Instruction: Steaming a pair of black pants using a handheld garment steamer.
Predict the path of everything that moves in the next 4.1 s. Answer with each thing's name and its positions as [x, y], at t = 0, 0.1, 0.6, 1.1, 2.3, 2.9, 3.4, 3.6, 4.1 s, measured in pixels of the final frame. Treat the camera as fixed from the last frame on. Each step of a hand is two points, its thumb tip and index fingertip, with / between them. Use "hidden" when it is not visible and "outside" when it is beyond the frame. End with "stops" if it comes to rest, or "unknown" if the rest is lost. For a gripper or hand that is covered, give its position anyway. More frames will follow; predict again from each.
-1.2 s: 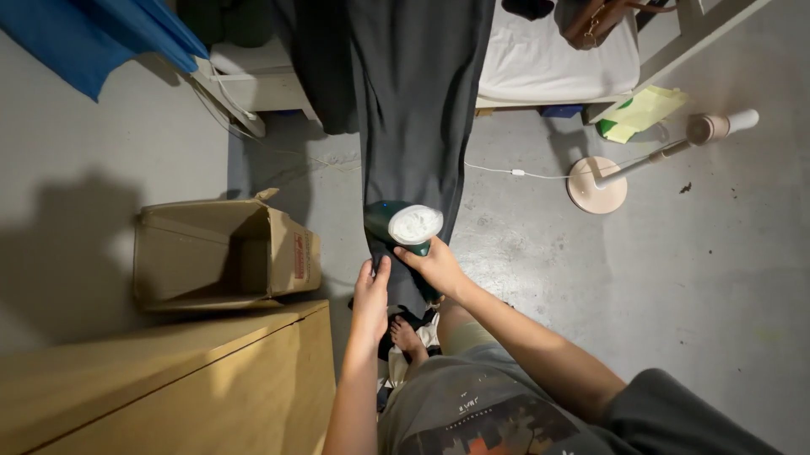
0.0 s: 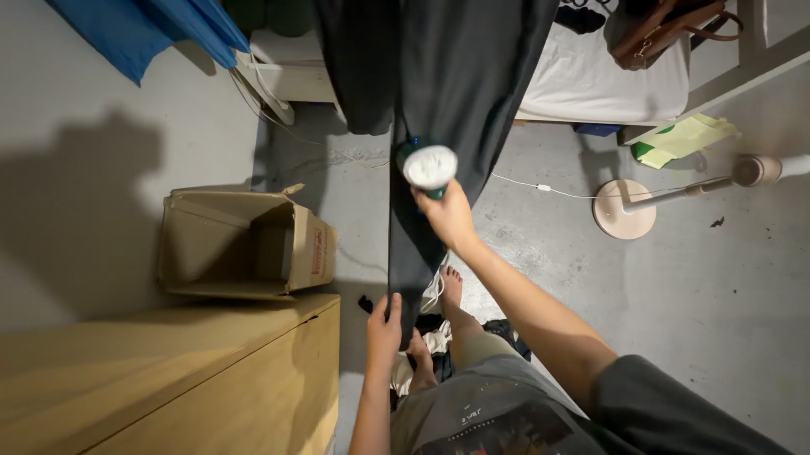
green and white handheld garment steamer: [427, 168] [422, 166] [418, 162] [423, 170] [452, 187] [486, 188] [468, 194] [459, 199] [465, 197]
black pants: [437, 107] [432, 107] [427, 103] [417, 100] [410, 83] [398, 82] [390, 96] [390, 102] [394, 88]
left hand: [397, 296]/[399, 296] [406, 301]/[406, 303] [400, 293]/[395, 284] [401, 291]/[396, 294] [363, 273]/[366, 272] [374, 254]/[369, 257] [363, 258]/[347, 253] [364, 266]/[354, 269] [353, 252]/[353, 250]
right hand: [414, 191]/[424, 174] [412, 193]/[419, 176] [406, 189]/[416, 175] [411, 200]/[420, 185] [435, 212]/[440, 203] [469, 213]/[474, 213] [456, 224]/[460, 219] [444, 229]/[449, 228] [450, 229]/[454, 230]

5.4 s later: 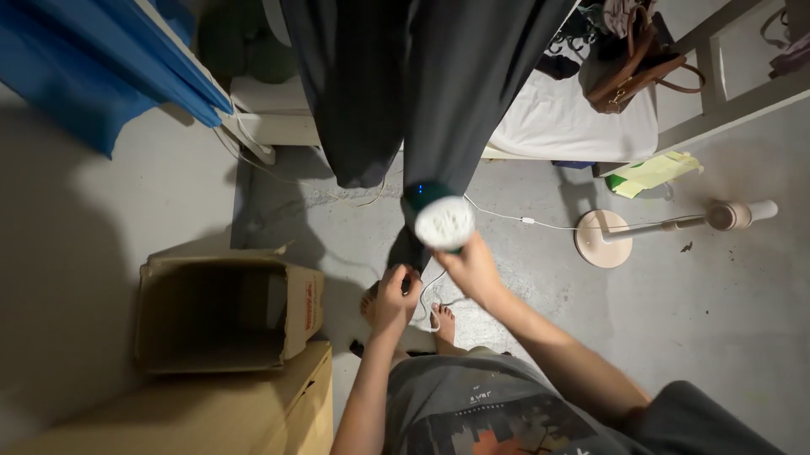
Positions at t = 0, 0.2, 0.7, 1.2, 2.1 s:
green and white handheld garment steamer: [439, 217] [449, 147] [453, 139] [435, 182] [418, 259]
black pants: [420, 101] [423, 90] [432, 84] [418, 118] [404, 147]
left hand: [416, 277]/[412, 273] [425, 283]/[417, 281] [417, 264]/[406, 259] [422, 307]/[411, 309] [425, 334]/[405, 310]
right hand: [433, 249]/[435, 226] [435, 178]/[442, 160] [445, 174]/[445, 150] [427, 214]/[429, 195] [419, 288]/[419, 264]

